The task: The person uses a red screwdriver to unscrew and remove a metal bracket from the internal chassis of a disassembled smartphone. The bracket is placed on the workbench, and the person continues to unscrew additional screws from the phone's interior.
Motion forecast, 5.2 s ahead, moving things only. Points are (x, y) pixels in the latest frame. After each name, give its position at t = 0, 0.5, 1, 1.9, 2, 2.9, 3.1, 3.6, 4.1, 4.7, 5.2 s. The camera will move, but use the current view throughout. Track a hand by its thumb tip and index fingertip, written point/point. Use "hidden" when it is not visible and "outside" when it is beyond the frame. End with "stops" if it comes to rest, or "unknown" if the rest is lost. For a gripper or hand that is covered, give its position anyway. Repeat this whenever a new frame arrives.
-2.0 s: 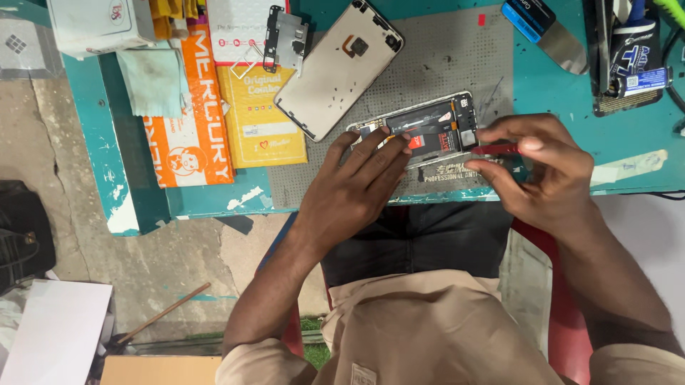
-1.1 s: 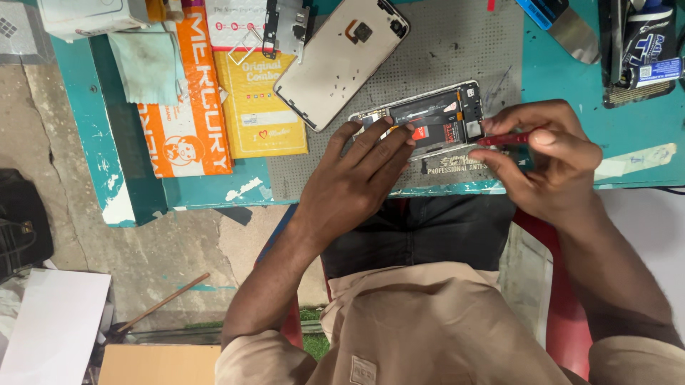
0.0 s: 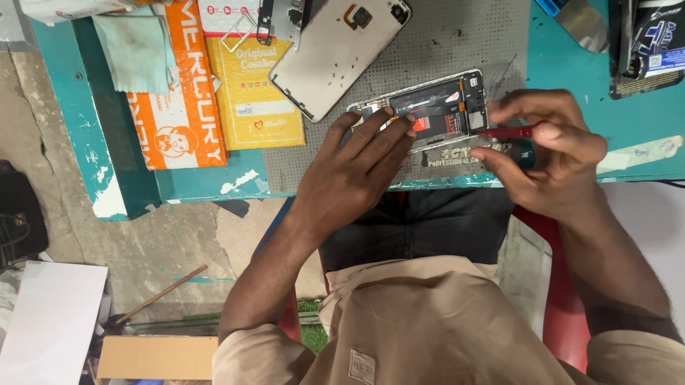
red screwdriver: (510, 133) (515, 130) (516, 128) (521, 128) (519, 130) (524, 122) (550, 117) (556, 110) (568, 102) stops
left hand: (399, 162)/(408, 135) (398, 161)/(409, 135) (398, 161)/(409, 135) (397, 160)/(409, 134) (398, 160)/(409, 134) (396, 158)/(408, 132) (394, 159)/(408, 133) (444, 152)/(460, 126) (461, 138)/(463, 122) (466, 122)/(457, 113) (469, 127)/(460, 114)
right hand: (479, 155)/(532, 130) (485, 146)/(548, 119) (487, 140)/(548, 112) (494, 141)/(545, 116) (487, 145)/(545, 121) (489, 139)/(567, 108) (503, 132)/(605, 104) (507, 123)/(618, 96) (507, 117)/(633, 86) stops

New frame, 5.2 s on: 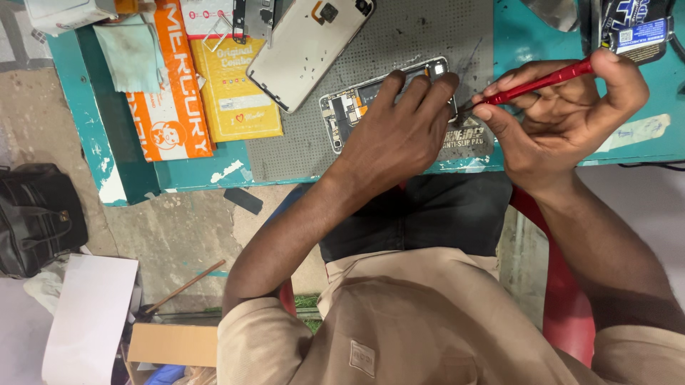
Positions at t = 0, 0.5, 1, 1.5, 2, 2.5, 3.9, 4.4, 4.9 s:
red screwdriver: (532, 86) (512, 99) (486, 117) (486, 119) (490, 109) (487, 112) (481, 112) (478, 107) (482, 116)
left hand: (439, 119)/(431, 106) (421, 118)/(418, 104) (420, 136)/(415, 106) (413, 134)/(411, 106) (407, 134)/(407, 108) (402, 132)/(409, 107) (399, 133)/(406, 106) (406, 133)/(407, 107) (401, 141)/(410, 108)
right hand: (480, 104)/(585, 66) (469, 118)/(556, 84) (453, 133)/(516, 107) (464, 126)/(512, 110) (466, 122)/(509, 99) (453, 133)/(509, 105) (461, 118)/(509, 95) (458, 123)/(494, 91) (458, 139)/(501, 104)

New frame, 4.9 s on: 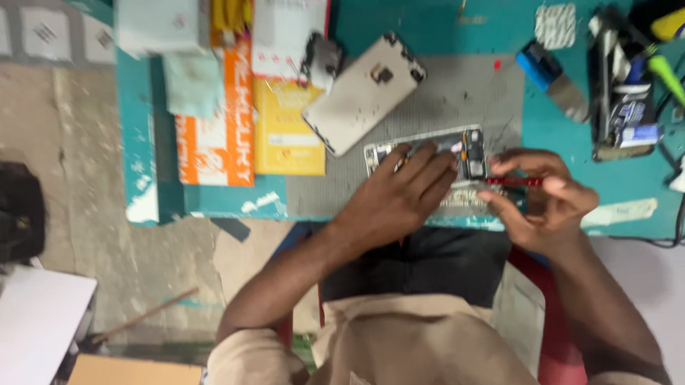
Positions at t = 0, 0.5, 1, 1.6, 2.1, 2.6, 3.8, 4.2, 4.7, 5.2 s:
red screwdriver: (515, 182) (500, 187) (506, 198) (505, 199) (509, 211) (548, 208) (592, 212) (601, 216) (593, 217) (595, 217)
left hand: (436, 195)/(447, 167) (445, 206)/(449, 177) (445, 213)/(453, 185) (467, 205)/(474, 184) (470, 202)/(470, 189) (470, 209)/(466, 195) (489, 224)/(494, 209) (490, 224)/(494, 213) (493, 222)/(504, 211) (488, 220)/(493, 206)
right hand: (486, 197)/(541, 176) (480, 195)/(531, 179) (490, 204)/(534, 195) (481, 208)/(531, 200) (487, 213)/(524, 217) (519, 211)/(603, 208) (555, 216)/(670, 204) (563, 221)/(679, 206) (556, 223)/(662, 208) (554, 221)/(670, 208)

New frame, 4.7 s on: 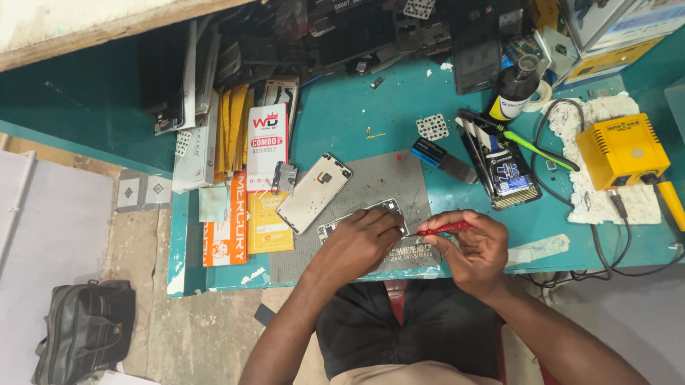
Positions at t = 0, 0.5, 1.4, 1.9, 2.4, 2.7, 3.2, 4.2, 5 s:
red screwdriver: (442, 229) (442, 228) (448, 228) (444, 226) (442, 219) (437, 215) (423, 210) (428, 191) (409, 188)
left hand: (390, 243)/(396, 234) (392, 244)/(393, 233) (372, 235)/(377, 225) (377, 237)/(380, 226) (380, 231)/(364, 194) (373, 238)/(362, 196) (369, 240)/(360, 199) (319, 216)/(319, 185) (367, 239)/(361, 203)
right hand: (433, 240)/(465, 213) (432, 239)/(465, 212) (433, 236)/(471, 215) (431, 231)/(467, 212) (427, 228)/(464, 206) (424, 223)/(454, 202) (418, 218)/(434, 197) (420, 202)/(428, 177) (408, 196)/(413, 175)

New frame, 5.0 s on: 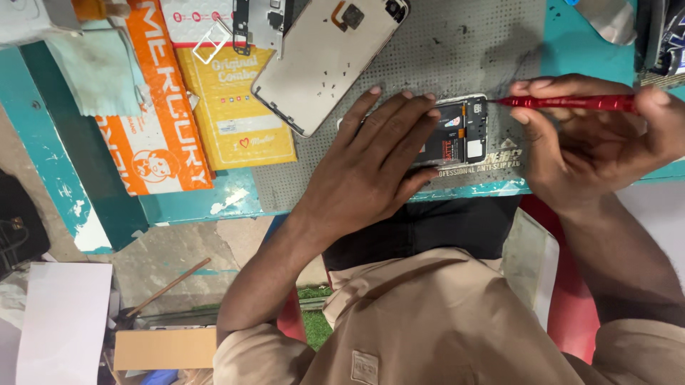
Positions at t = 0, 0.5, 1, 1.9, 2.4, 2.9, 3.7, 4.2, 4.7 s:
red screwdriver: (566, 103) (544, 101) (538, 108) (511, 103) (503, 109) (503, 105) (510, 92) (514, 96) (508, 93)
right hand: (524, 102)/(644, 95) (509, 103)/(604, 93) (504, 105)/(603, 96) (491, 110)/(551, 85) (477, 129)/(538, 102) (517, 92)/(541, 86) (493, 99)/(546, 75) (473, 107)/(549, 96) (483, 104)/(545, 74)

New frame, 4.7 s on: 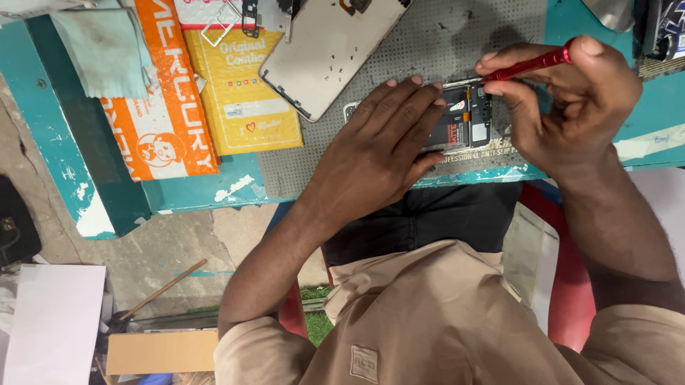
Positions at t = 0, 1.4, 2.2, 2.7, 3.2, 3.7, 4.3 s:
red screwdriver: (527, 65) (528, 67) (534, 60) (554, 59) (537, 70) (534, 76) (523, 81)
right hand: (497, 82)/(571, 38) (489, 93)/(572, 54) (480, 84)/(582, 48) (515, 70)/(608, 37) (503, 85)/(575, 44) (494, 89)/(568, 55) (492, 101)/(555, 70)

